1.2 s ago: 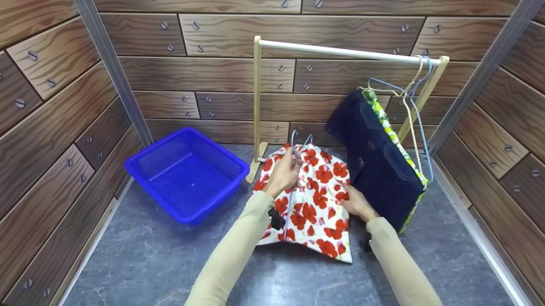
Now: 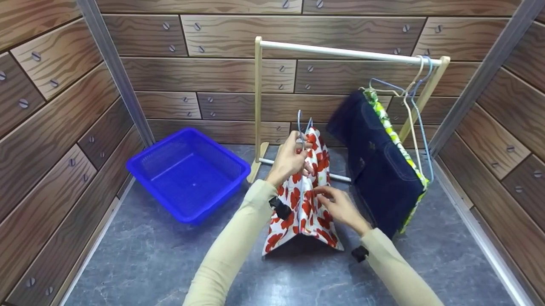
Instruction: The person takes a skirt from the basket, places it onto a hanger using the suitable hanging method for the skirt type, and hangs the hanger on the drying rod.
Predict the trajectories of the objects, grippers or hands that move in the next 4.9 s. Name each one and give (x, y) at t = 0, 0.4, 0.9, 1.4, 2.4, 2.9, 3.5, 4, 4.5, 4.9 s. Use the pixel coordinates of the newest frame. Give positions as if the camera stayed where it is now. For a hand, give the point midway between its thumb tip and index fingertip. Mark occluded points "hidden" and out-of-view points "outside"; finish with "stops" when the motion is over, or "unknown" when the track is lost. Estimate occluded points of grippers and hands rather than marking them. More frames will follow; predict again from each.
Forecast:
white skirt with red flowers: (302, 200) (300, 194) (297, 187) (293, 187) (313, 159) (324, 151) (339, 142) (346, 138) (349, 142) (350, 142)
light blue wire hanger: (301, 142) (300, 136) (300, 138) (313, 134) (343, 112) (356, 106) (375, 97) (380, 93) (381, 96) (383, 98)
left hand: (314, 151) (313, 146) (314, 142) (323, 137) (326, 196) (332, 213) (334, 209) (338, 207) stops
right hand: (322, 196) (314, 201) (311, 208) (326, 203) (345, 181) (352, 176) (366, 164) (372, 156) stops

